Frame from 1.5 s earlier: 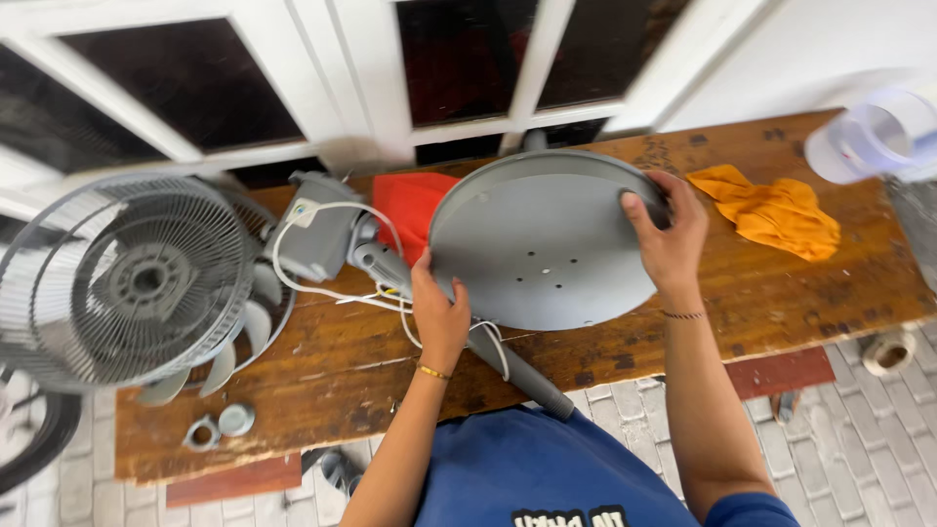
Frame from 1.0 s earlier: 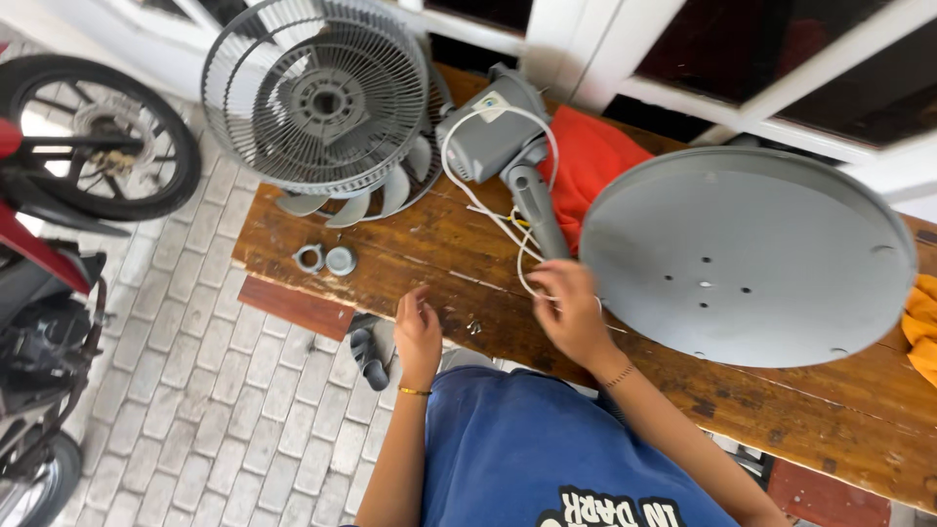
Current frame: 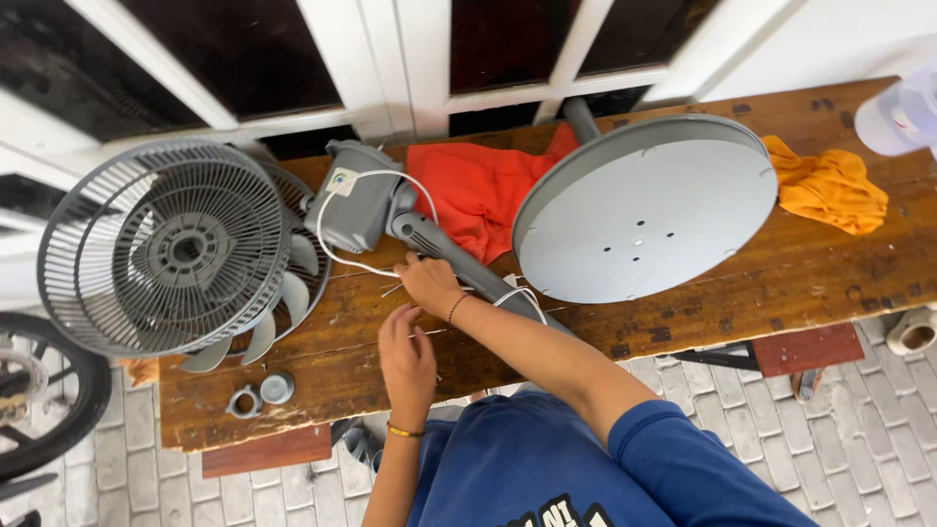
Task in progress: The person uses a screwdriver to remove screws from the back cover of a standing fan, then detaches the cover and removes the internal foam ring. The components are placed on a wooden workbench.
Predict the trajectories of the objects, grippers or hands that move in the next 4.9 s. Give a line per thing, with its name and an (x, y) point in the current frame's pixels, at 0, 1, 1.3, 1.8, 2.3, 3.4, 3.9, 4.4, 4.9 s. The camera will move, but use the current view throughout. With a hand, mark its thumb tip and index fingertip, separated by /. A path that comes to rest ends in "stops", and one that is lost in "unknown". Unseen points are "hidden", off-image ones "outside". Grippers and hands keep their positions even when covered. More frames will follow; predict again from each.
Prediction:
round gray fan base: (644, 211) (644, 211) (677, 213) (619, 230) (664, 224) stops
yellow and black screwdriver: (411, 263) (575, 308) (739, 287) (786, 282) (758, 278) (750, 273) (736, 280) (712, 283) (720, 268)
left hand: (419, 331)/(417, 311) (543, 287)/(508, 244) (669, 244)/(617, 192) (612, 272)/(553, 239) (679, 239)/(657, 182) (695, 199)/(679, 163) (679, 185)/(661, 155) (679, 188)/(659, 160) (690, 189)/(669, 159)
right hand: (409, 276)/(404, 269) (566, 317)/(555, 292) (734, 296)/(729, 272) (777, 286)/(769, 263) (752, 282)/(747, 259) (744, 278)/(747, 256) (740, 274)/(715, 265) (726, 284)/(708, 270) (718, 285)/(722, 262)

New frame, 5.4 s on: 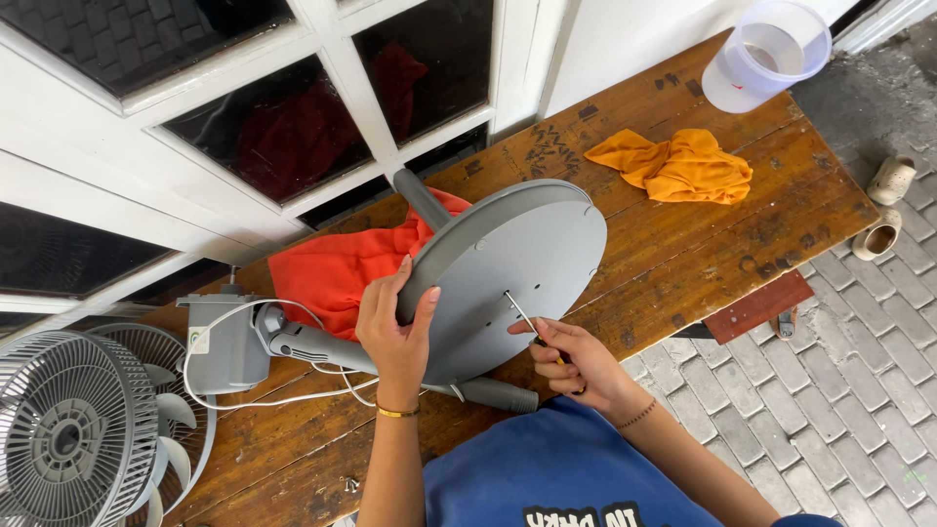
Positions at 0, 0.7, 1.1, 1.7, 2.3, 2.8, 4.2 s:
round gray fan base: (501, 278) (506, 273) (510, 275) (505, 271) (507, 270) (514, 265) (521, 265)
yellow and black screwdriver: (539, 337) (553, 331) (536, 316) (540, 326) (550, 335) (536, 309) (546, 311)
left hand: (436, 286)/(408, 261) (442, 282)/(412, 259) (448, 285)/(420, 261) (439, 288)/(412, 264) (437, 289)/(408, 269) (444, 288)/(417, 271) (449, 294)/(422, 277)
right hand: (543, 323)/(515, 333) (558, 332)/(533, 318) (546, 339)/(547, 305) (548, 331)/(522, 318) (552, 332)/(528, 323) (551, 342)/(549, 301) (553, 335)/(552, 310)

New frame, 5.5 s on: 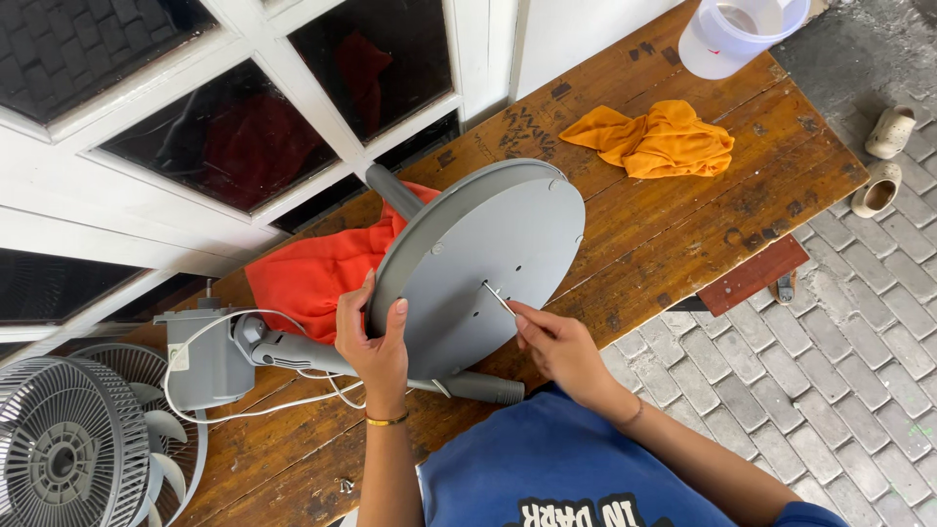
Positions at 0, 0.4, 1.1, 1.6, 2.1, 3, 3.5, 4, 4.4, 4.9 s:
round gray fan base: (480, 266) (474, 265) (473, 269) (475, 268) (475, 267) (474, 267) (475, 267) (473, 266) (460, 269) (462, 267)
yellow and black screwdriver: (512, 310) (523, 320) (524, 321) (530, 322) (532, 322) (534, 318) (534, 319) (521, 289) (549, 328) (518, 365)
small silver screw: hidden hidden hidden (482, 285) (482, 284) (483, 284) (484, 286) (497, 247) hidden hidden
left hand: (403, 296)/(374, 279) (396, 298)/(368, 283) (399, 297)/(370, 280) (398, 297)/(370, 280) (399, 296)/(372, 280) (398, 295)/(372, 279) (400, 296)/(371, 278) (399, 296)/(371, 280) (382, 302)/(351, 287) (388, 301)/(355, 285)
right hand: (522, 322)/(505, 303) (523, 341)/(512, 304) (524, 327)/(520, 309) (529, 329)/(531, 310) (533, 336)/(532, 312) (532, 333)/(538, 305) (531, 333)/(539, 307) (506, 299)/(509, 300) (540, 338)/(536, 331) (525, 363)/(511, 361)

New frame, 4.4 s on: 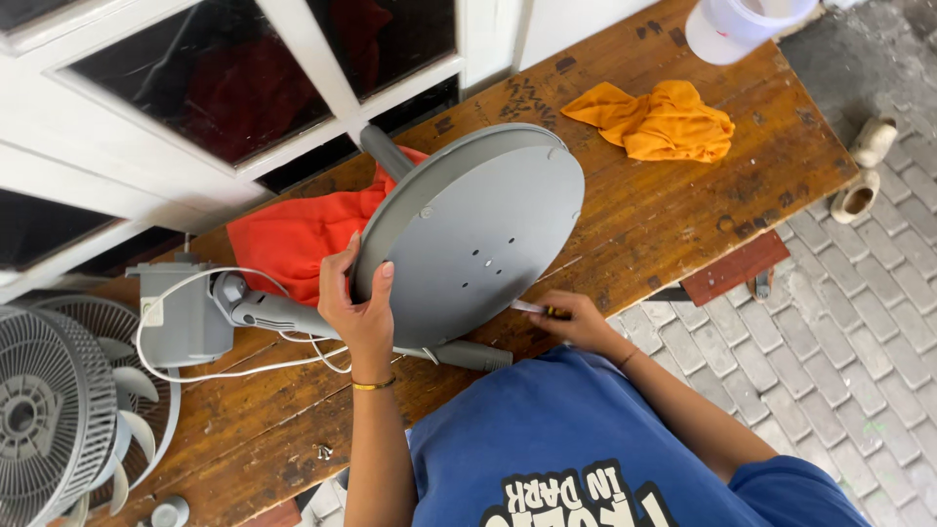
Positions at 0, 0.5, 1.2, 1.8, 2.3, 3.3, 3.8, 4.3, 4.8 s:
round gray fan base: (471, 236) (474, 234) (463, 241) (481, 232) (492, 232) (484, 242) (489, 242) stops
yellow and black screwdriver: (546, 310) (510, 344) (553, 315) (638, 198) (625, 224) (559, 286) (554, 284) (545, 281) (541, 297)
left hand: (391, 260)/(360, 241) (397, 259)/(364, 240) (376, 281)/(336, 256) (415, 279)/(379, 263) (419, 276)/(388, 258) (426, 265)/(389, 233) (483, 227)/(452, 177) (476, 225)/(452, 176) (447, 222)/(449, 182)
right hand: (536, 319)/(533, 312) (517, 343)/(504, 340) (549, 319)/(551, 314) (632, 200)/(633, 192) (634, 234)/(617, 218) (558, 293)/(549, 271) (550, 290)/(542, 268) (549, 289)/(544, 281) (546, 292)/(519, 284)

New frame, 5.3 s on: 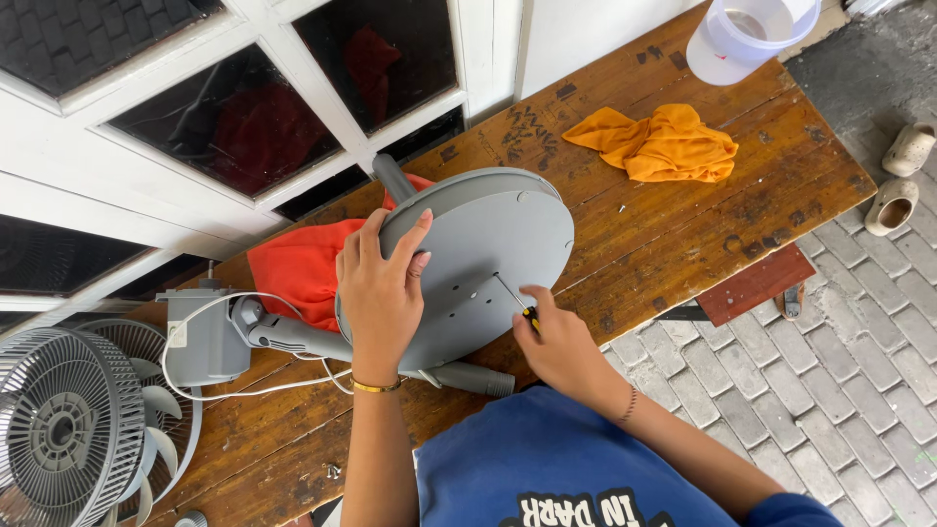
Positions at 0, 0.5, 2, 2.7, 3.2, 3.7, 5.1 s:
right hand: (531, 307)/(526, 289) (528, 307)/(521, 297) (525, 318)/(513, 315) (539, 318)/(515, 311) (525, 320)/(520, 305) (517, 334)/(515, 302) (526, 320)/(506, 316)

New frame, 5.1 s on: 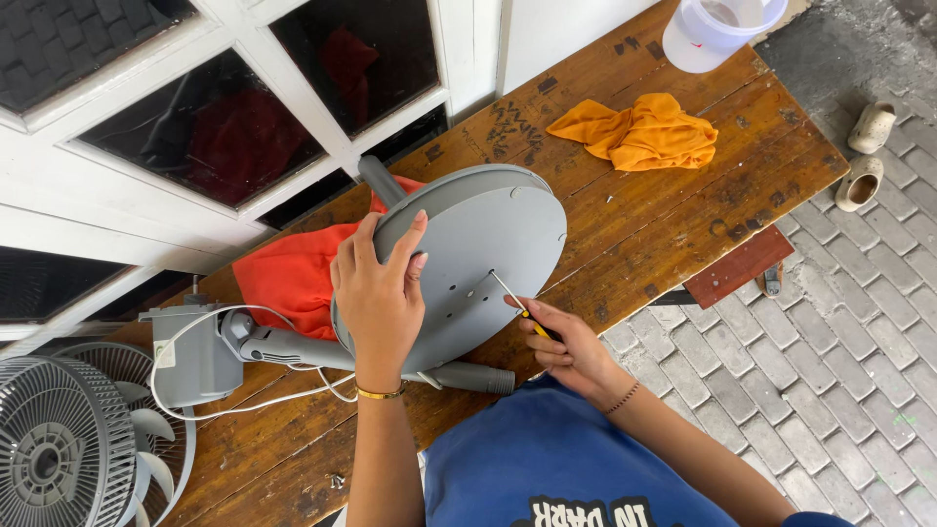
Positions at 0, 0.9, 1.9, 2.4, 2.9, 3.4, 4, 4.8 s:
yellow and black screwdriver: (529, 318) (517, 299) (527, 307) (534, 316) stops
right hand: (529, 312)/(508, 310) (528, 316)/(523, 290) (530, 309)/(522, 309) (526, 316)/(530, 305) (528, 326)/(535, 315) (533, 318)/(546, 308) (535, 317)/(537, 301) (530, 320)/(533, 294)

